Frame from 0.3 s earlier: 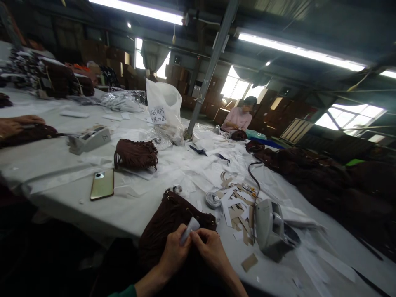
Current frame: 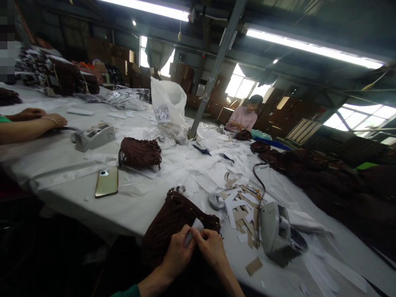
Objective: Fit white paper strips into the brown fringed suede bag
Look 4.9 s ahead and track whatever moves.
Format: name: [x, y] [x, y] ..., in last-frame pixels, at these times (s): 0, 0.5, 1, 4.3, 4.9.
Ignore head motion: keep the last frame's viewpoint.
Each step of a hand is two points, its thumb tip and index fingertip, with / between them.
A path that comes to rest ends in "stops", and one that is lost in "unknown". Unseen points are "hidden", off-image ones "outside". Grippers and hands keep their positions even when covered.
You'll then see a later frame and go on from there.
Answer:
brown fringed suede bag: [174, 227] [176, 225] [178, 224] hidden [162, 143]
brown fringed suede bag: [140, 153] [140, 153] [140, 153] [115, 95] [70, 90]
white paper strip: [194, 230] [192, 229] [190, 226] hidden [143, 115]
left hand: [196, 233]/[193, 239] [192, 236]/[191, 227] [187, 226]/[186, 224] [91, 84]/[94, 90] [34, 55]/[45, 59]
right hand: [193, 227]/[199, 244] [192, 226]/[201, 242] [191, 227]/[195, 237] unknown

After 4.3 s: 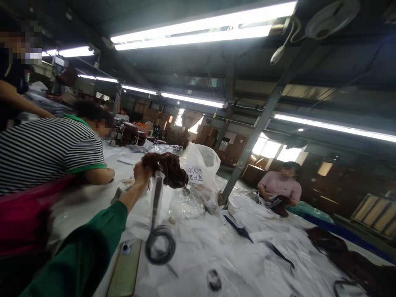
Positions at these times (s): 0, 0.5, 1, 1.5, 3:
brown fringed suede bag: hidden [189, 212] [184, 211] [178, 210] [178, 210]
brown fringed suede bag: [166, 169] [145, 184] [257, 282] outside outside
left hand: [151, 161]/[151, 164] [134, 160]/[138, 162] [205, 231]/[206, 218] unknown

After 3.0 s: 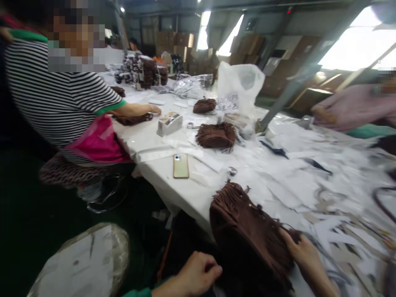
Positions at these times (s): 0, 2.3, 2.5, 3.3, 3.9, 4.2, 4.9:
brown fringed suede bag: [251, 238] hidden [262, 245] [251, 243] [252, 248] [250, 246] [252, 243]
white paper strip: hidden hidden [288, 237] [264, 245] [275, 251] [268, 237] [263, 247]

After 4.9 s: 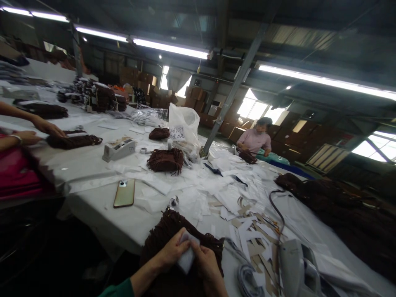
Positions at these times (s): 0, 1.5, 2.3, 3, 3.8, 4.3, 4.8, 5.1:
brown fringed suede bag: [179, 252] [182, 256] [185, 259] [186, 258] hidden hidden hidden [184, 272]
left hand: [192, 240]/[189, 238] [190, 246]/[193, 236] [196, 262]/[198, 247] [198, 248]/[194, 257] unknown
right hand: [192, 239]/[190, 251] [193, 235]/[191, 247] [198, 235]/[199, 251] [201, 236]/[198, 254] unknown

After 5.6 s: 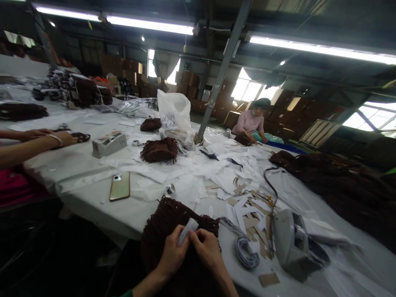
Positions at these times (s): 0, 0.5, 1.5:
white paper strip: [188, 231] [187, 230] [178, 226]
left hand: [191, 232]/[191, 234] [189, 232]/[189, 233] [175, 220]/[175, 233]
right hand: [191, 229]/[192, 240] [190, 227]/[194, 243] [183, 226]/[192, 225]

